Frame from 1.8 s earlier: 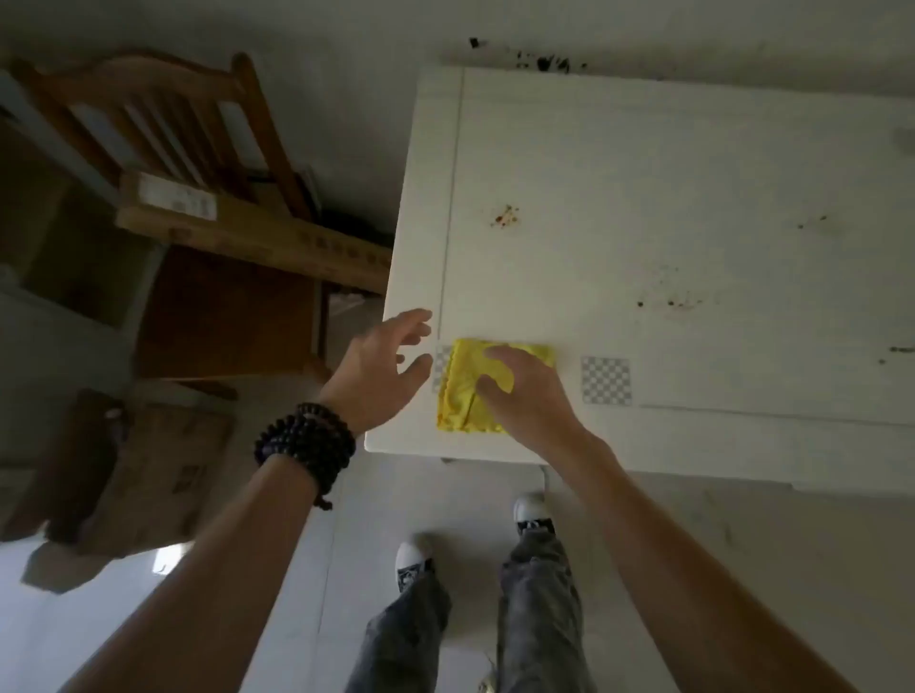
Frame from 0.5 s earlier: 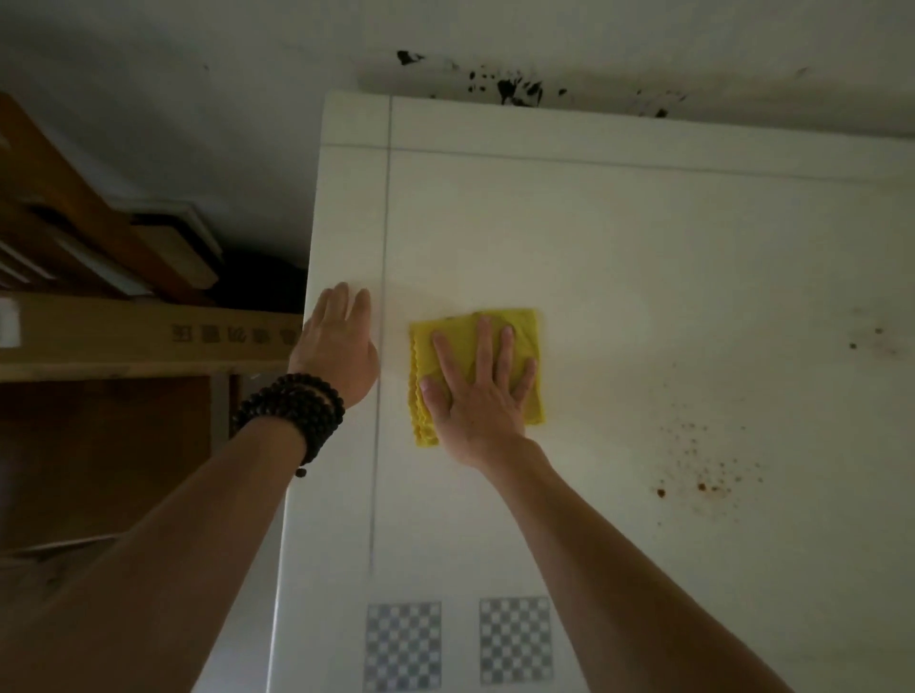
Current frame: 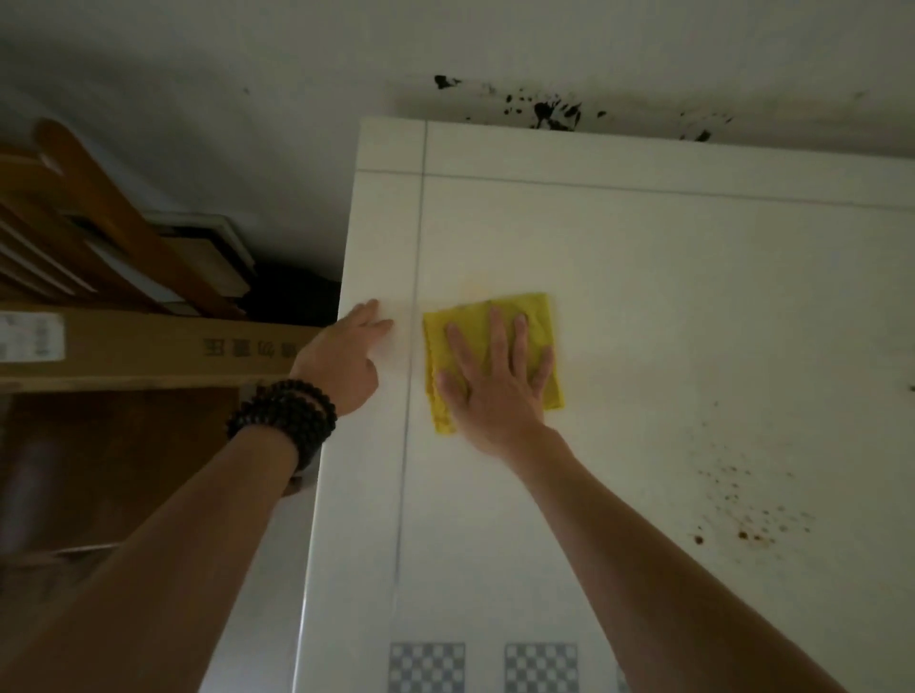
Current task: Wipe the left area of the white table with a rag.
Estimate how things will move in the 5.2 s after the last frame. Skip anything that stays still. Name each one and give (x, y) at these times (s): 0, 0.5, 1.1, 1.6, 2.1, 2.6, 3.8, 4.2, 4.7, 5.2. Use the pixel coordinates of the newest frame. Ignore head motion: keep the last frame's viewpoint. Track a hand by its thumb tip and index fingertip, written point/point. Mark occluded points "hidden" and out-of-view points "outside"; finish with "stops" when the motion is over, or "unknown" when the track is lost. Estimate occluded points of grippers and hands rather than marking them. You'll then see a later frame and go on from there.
yellow folded rag: (493, 361) (465, 363) (520, 383) (542, 317) (552, 533) (615, 616) (708, 456) (713, 444) (710, 609) (802, 456)
left hand: (360, 357)/(386, 311) (361, 382)/(380, 314) (461, 386)/(458, 297) (470, 411)/(467, 295) (481, 505)/(493, 400) (537, 575)/(597, 459) (612, 472)/(647, 366) (611, 469)/(639, 371) (673, 534)/(711, 441) (724, 456)/(730, 378)
right hand: (440, 373)/(451, 325) (413, 367)/(426, 319) (470, 384)/(492, 336) (493, 317)/(514, 275) (497, 521)/(535, 474) (569, 583)/(617, 548) (662, 434)/(700, 399) (670, 424)/(705, 390) (664, 574)/(716, 544) (755, 433)/(787, 399)

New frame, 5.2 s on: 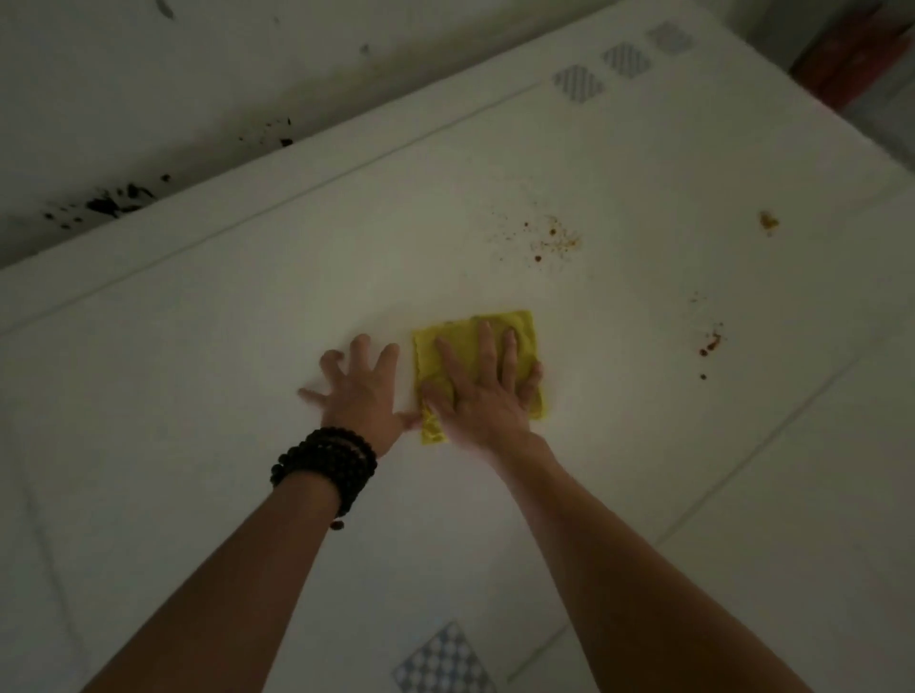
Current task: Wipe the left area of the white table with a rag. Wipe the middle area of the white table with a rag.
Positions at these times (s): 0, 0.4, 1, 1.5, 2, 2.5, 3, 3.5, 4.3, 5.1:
yellow folded rag: (479, 374) (495, 418) (471, 389) (416, 388) (426, 393) (500, 425) (503, 287) (480, 234) (472, 231) (580, 284)
left hand: (420, 419)/(390, 347) (434, 490)/(402, 370) (418, 484)/(380, 375) (367, 467)/(321, 359) (359, 465)/(315, 363) (421, 460)/(405, 364) (439, 325)/(403, 238) (447, 299)/(396, 214) (445, 298)/(397, 220) (512, 306)/(480, 223)
right hand: (427, 384)/(442, 335) (444, 439)/(455, 381) (419, 408)/(431, 356) (363, 410)/(371, 354) (378, 418)/(383, 366) (452, 431)/(470, 380) (460, 296)/(470, 254) (440, 250)/(445, 210) (434, 246)/(439, 207) (538, 295)/(544, 253)

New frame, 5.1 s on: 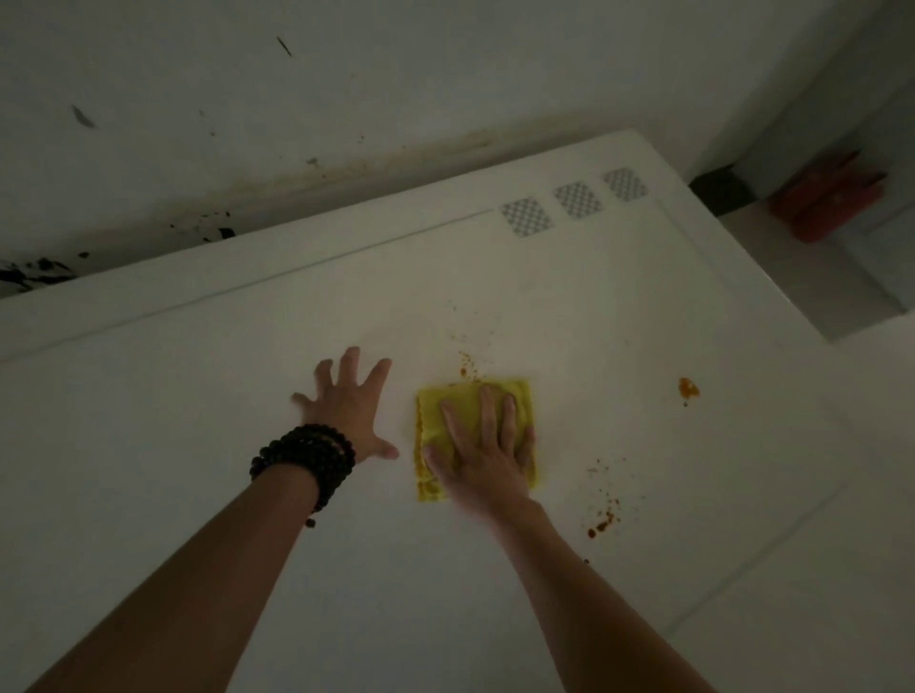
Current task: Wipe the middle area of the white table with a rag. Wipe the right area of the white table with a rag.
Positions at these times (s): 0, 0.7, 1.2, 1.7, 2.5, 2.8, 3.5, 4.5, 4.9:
yellow folded rag: (476, 439) (467, 353) (438, 297) (408, 260) (528, 372) (530, 298) (555, 435) (627, 534) (625, 435)
left hand: (398, 454)/(384, 358) (416, 391)/(384, 296) (406, 366)/(366, 289) (389, 347)/(351, 269) (482, 386)/(463, 310) (486, 374)/(463, 296) (504, 456)/(491, 394) (536, 555)/(541, 474) (569, 512)/(566, 413)
right hand: (429, 445)/(448, 396) (428, 372)/(429, 329) (400, 309)/(405, 270) (371, 274)/(375, 239) (487, 378)/(501, 337) (492, 301)/(506, 266) (512, 446)/(524, 397) (580, 544)/(592, 488) (585, 445)/(592, 397)

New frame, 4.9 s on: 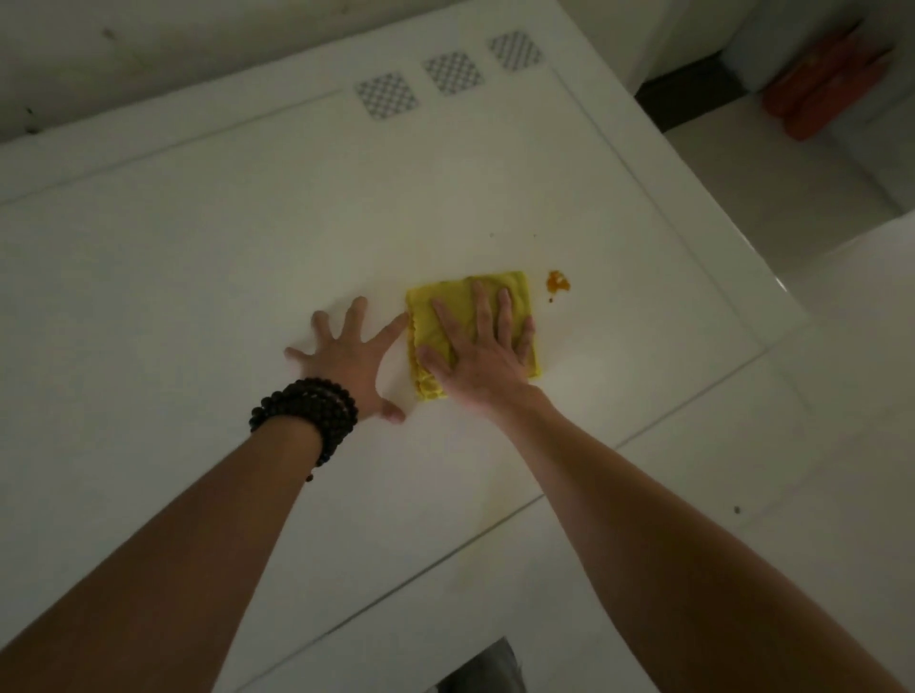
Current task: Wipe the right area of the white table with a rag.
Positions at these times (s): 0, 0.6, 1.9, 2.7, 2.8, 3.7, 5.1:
yellow folded rag: (473, 334) (476, 516) (542, 336) (548, 340) (547, 339) (477, 207) (376, 197)
left hand: (404, 417)/(404, 313) (391, 541)/(391, 461) (475, 380)/(469, 288) (479, 362)/(457, 273) (480, 362)/(457, 276) (413, 264)/(368, 182) (318, 293)/(247, 224)
right hand: (422, 346)/(441, 296) (414, 529)/(445, 463) (493, 345)/(509, 299) (499, 356)/(516, 303) (497, 354)/(514, 299) (437, 228)/(436, 186) (337, 221)/(329, 184)

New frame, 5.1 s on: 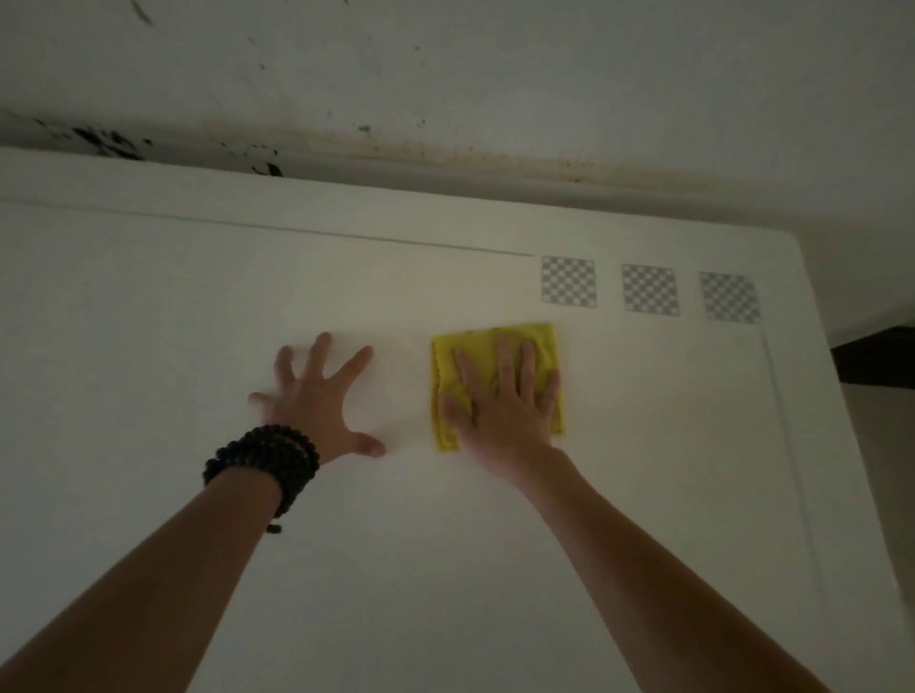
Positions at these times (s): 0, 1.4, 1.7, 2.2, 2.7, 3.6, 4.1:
yellow folded rag: (497, 386) (80, 609) (57, 499) outside outside outside outside
left hand: (385, 452)/(367, 347) outside outside outside outside outside outside
right hand: (445, 394)/(462, 345) outside/(46, 556) outside/(27, 455) outside outside outside outside

